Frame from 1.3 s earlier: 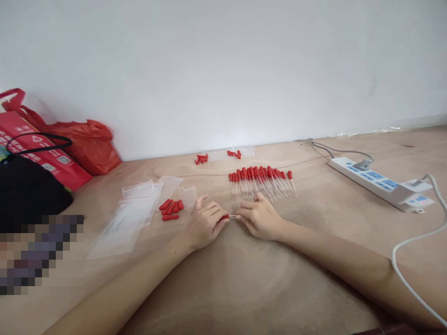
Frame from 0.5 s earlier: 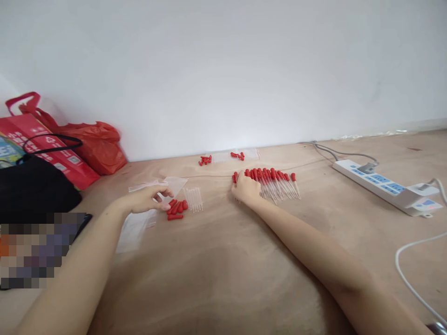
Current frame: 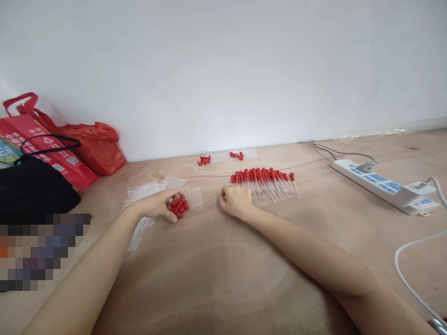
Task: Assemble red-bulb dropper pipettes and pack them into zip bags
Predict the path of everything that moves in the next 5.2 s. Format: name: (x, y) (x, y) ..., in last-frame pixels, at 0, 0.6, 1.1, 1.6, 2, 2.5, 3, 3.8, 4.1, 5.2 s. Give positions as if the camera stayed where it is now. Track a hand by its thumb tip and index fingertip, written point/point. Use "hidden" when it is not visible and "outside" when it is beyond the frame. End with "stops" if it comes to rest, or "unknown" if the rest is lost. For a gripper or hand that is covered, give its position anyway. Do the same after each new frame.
red rubber bulb: hidden hidden (181, 197) (226, 209) (226, 208) (226, 212) (228, 216) (227, 213) (227, 214) (230, 177)
clear dropper tube: hidden (211, 194) (224, 192) (243, 202) (240, 207) (240, 210) (240, 214) (239, 212) (239, 213) (227, 189)
left hand: (178, 220)/(188, 204) (189, 202)/(192, 199) (189, 195)/(187, 194) (224, 207)/(228, 206) (228, 211)/(230, 211) (229, 212)/(230, 215) (230, 215)/(232, 218) (230, 215)/(230, 213) (231, 216)/(232, 217) (194, 204)/(190, 200)
right hand: (222, 196)/(224, 197) (212, 194)/(216, 197) (229, 196)/(231, 197) (252, 206)/(245, 205) (250, 209)/(244, 209) (248, 212)/(241, 211) (247, 214)/(243, 216) (243, 211)/(244, 219) (242, 212)/(242, 220) (232, 186)/(233, 183)

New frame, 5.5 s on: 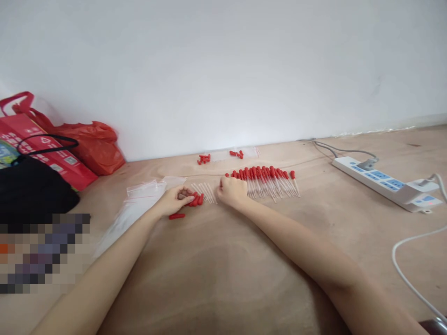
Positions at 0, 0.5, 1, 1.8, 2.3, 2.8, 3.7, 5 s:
red rubber bulb: (227, 175) (216, 186) stops
clear dropper tube: (226, 189) (224, 193) (222, 198) stops
red rubber bulb: (191, 195) (197, 194) (211, 194) (224, 210) (227, 216) (225, 219) (223, 204) (220, 181)
clear dropper tube: hidden (213, 195) (245, 188) (239, 211) (239, 213) (240, 216) (239, 204) hidden
left hand: (198, 199)/(193, 195) (200, 197)/(195, 193) (212, 198)/(215, 193) (228, 213)/(230, 209) (230, 217)/(230, 220) (232, 219)/(230, 222) (217, 221)/(215, 190) (180, 219)/(180, 210)
right hand: (221, 187)/(223, 186) (216, 195)/(219, 194) (251, 194)/(247, 195) (248, 213)/(245, 215) (250, 212)/(244, 214) (245, 214)/(245, 220) (245, 206)/(241, 207) (216, 193)/(217, 192)

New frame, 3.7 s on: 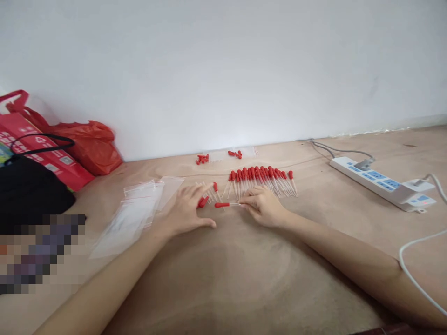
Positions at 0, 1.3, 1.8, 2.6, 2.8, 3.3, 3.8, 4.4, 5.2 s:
red rubber bulb: (221, 205) (218, 181) stops
clear dropper tube: (237, 205) hidden (223, 193) stops
red rubber bulb: hidden (177, 215) (199, 194) (225, 213) (224, 214) (225, 219) (224, 222) (222, 205) (224, 180)
clear dropper tube: hidden (210, 194) (224, 187) (239, 209) (238, 211) (237, 217) (237, 219) (238, 207) (226, 190)
left hand: (215, 222)/(213, 190) (178, 220)/(177, 211) (207, 198)/(207, 196) (229, 216)/(232, 215) (229, 216)/(231, 216) (229, 219)/(231, 221) (230, 221)/(230, 225) (217, 208)/(217, 198) (191, 198)/(190, 201)
right hand: (243, 206)/(239, 208) (215, 193)/(216, 193) (227, 190)/(227, 189) (249, 211)/(246, 213) (248, 213)/(244, 215) (246, 216)/(243, 219) (243, 218)/(243, 223) (240, 207)/(242, 210) (223, 184)/(227, 185)

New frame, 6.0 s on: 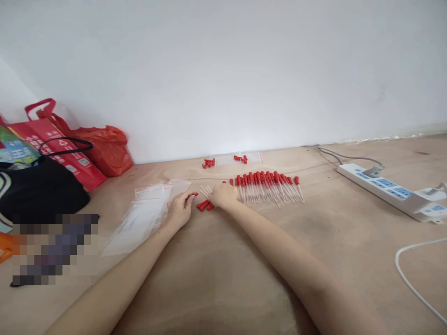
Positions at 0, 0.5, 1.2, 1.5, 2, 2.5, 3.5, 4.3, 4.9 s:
red rubber bulb: (193, 195) (212, 206) (229, 216) (230, 219) (231, 222) (229, 223) (240, 183) hidden hidden
clear dropper tube: (211, 194) (243, 199) (242, 215) (241, 218) (241, 220) (242, 221) (243, 197) hidden hidden
left hand: (193, 196)/(196, 195) (213, 208)/(215, 206) (232, 218)/(233, 219) (231, 219)/(233, 222) (233, 222)/(234, 225) (234, 224)/(234, 225) (208, 201)/(209, 196) (205, 201)/(204, 200) (202, 199)/(203, 199)
right hand: (212, 195)/(215, 194) (250, 202)/(247, 203) (254, 218)/(244, 216) (252, 218)/(242, 217) (250, 220)/(243, 219) (249, 220)/(246, 223) (247, 197)/(243, 190) (216, 191)/(219, 194) (212, 188)/(217, 191)

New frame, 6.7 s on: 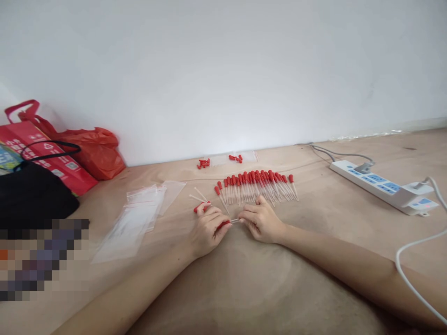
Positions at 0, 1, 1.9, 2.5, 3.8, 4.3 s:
red rubber bulb: (223, 224) (234, 181) hidden hidden hidden hidden
clear dropper tube: (237, 221) (237, 195) hidden hidden hidden hidden
red rubber bulb: (198, 209) (198, 209) (198, 209) (197, 201) (225, 211) (226, 214)
clear dropper tube: (201, 195) (201, 195) (201, 195) (199, 191) (238, 210) (238, 213)
left hand: (230, 223)/(230, 226) (195, 197)/(193, 198) (189, 195)/(192, 193) (201, 201)/(198, 202) (226, 213)/(229, 213) (229, 215)/(229, 218)
right hand: (242, 219)/(240, 222) (239, 188)/(237, 187) (206, 206)/(200, 204) (201, 196)/(206, 194) (249, 212)/(241, 211) (247, 215)/(239, 213)

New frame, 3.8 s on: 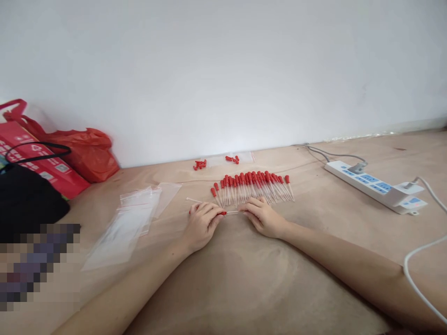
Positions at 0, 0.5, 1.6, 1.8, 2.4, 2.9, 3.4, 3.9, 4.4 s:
red rubber bulb: (221, 213) (223, 216) (225, 224) (222, 219) (220, 182) hidden hidden hidden hidden
clear dropper tube: (235, 212) (235, 215) (235, 222) (232, 219) (222, 194) hidden hidden hidden hidden
red rubber bulb: (197, 209) (197, 209) (197, 209) (197, 209) (197, 209) (193, 210) (231, 201) (238, 205) (227, 215)
clear dropper tube: (196, 200) (196, 200) (196, 200) (196, 200) (196, 200) (195, 197) (200, 198) (234, 216) (222, 231)
left hand: (222, 215)/(226, 215) (226, 217)/(226, 220) (228, 223)/(229, 226) (224, 218)/(226, 219) (190, 199)/(197, 196) (192, 200)/(197, 200) (194, 199)/(194, 201) (226, 217)/(226, 218) (228, 217)/(229, 214)
right hand: (246, 214)/(238, 213) (244, 216)/(236, 215) (238, 221)/(237, 225) (236, 221)/(237, 225) (219, 188)/(222, 184) (193, 212)/(191, 210) (234, 206)/(227, 205) (234, 224)/(232, 216) (231, 229)/(228, 226)

